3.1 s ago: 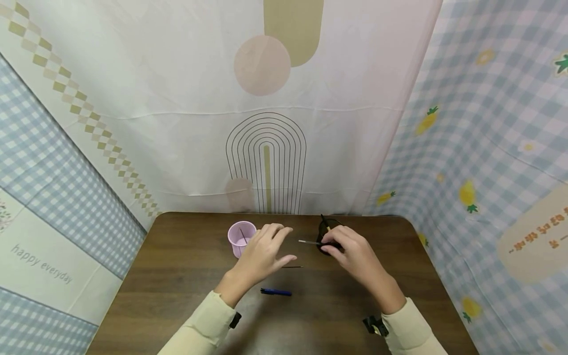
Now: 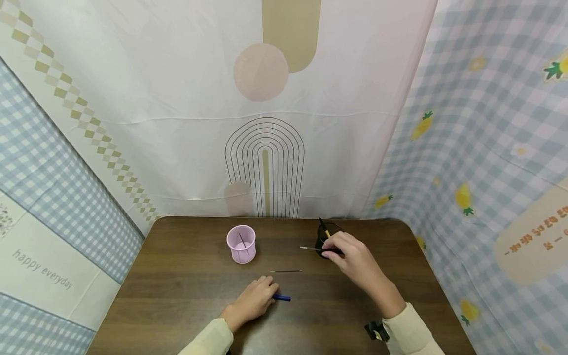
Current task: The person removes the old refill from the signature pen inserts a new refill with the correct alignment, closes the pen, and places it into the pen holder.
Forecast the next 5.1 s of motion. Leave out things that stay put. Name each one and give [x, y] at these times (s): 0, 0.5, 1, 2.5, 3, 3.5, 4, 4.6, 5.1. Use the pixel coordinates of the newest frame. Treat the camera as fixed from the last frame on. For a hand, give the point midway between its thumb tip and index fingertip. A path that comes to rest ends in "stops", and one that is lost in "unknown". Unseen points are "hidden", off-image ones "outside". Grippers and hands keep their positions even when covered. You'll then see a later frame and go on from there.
blue pen barrel: [277, 297] [278, 294] [276, 281] [277, 251] [282, 250] [285, 250] [291, 251] [296, 251] [299, 251]
left hand: [277, 296] [277, 292] [276, 279] [277, 251] [280, 249] [283, 249] [288, 251] [293, 250] [296, 250]

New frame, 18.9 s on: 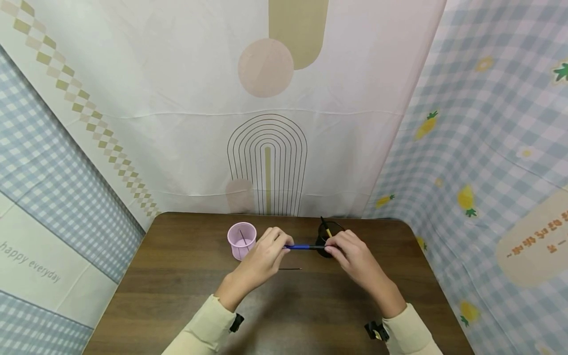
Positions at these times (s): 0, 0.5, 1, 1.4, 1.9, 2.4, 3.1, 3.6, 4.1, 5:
blue pen barrel: [295, 247] [294, 246] [295, 247] [295, 247] [295, 247] [296, 247] [298, 246] [299, 246] [300, 241] [327, 229]
black pen grip section with refill: [319, 248] [319, 247] [319, 247] [319, 248] [320, 248] [320, 248] [321, 247] [321, 244] [325, 239] [349, 225]
right hand: [327, 249] [327, 249] [327, 250] [328, 250] [326, 249] [327, 251] [320, 250] [319, 247] [329, 240] [349, 226]

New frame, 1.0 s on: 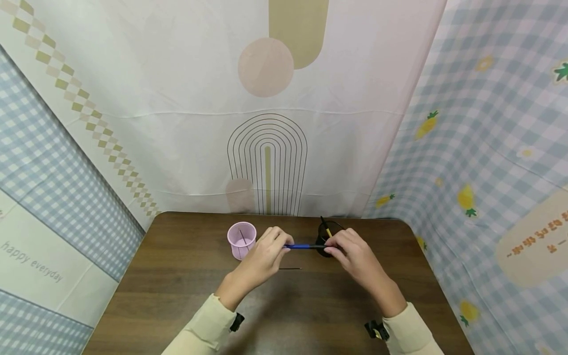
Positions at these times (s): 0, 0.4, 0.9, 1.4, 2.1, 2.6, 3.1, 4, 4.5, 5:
blue pen barrel: [295, 247] [295, 247] [295, 247] [296, 247] [299, 246] [299, 246] [300, 241] [327, 228] [334, 228] [333, 232]
black pen grip section with refill: [319, 247] [319, 248] [320, 247] [321, 248] [322, 247] [321, 244] [325, 239] [349, 225] [352, 224] hidden
left hand: [293, 245] [293, 246] [293, 245] [294, 246] [296, 245] [298, 245] [298, 242] [286, 245] [283, 251] [280, 254]
right hand: [327, 249] [328, 249] [326, 249] [327, 251] [320, 249] [319, 246] [329, 240] [349, 226] [355, 224] [347, 226]

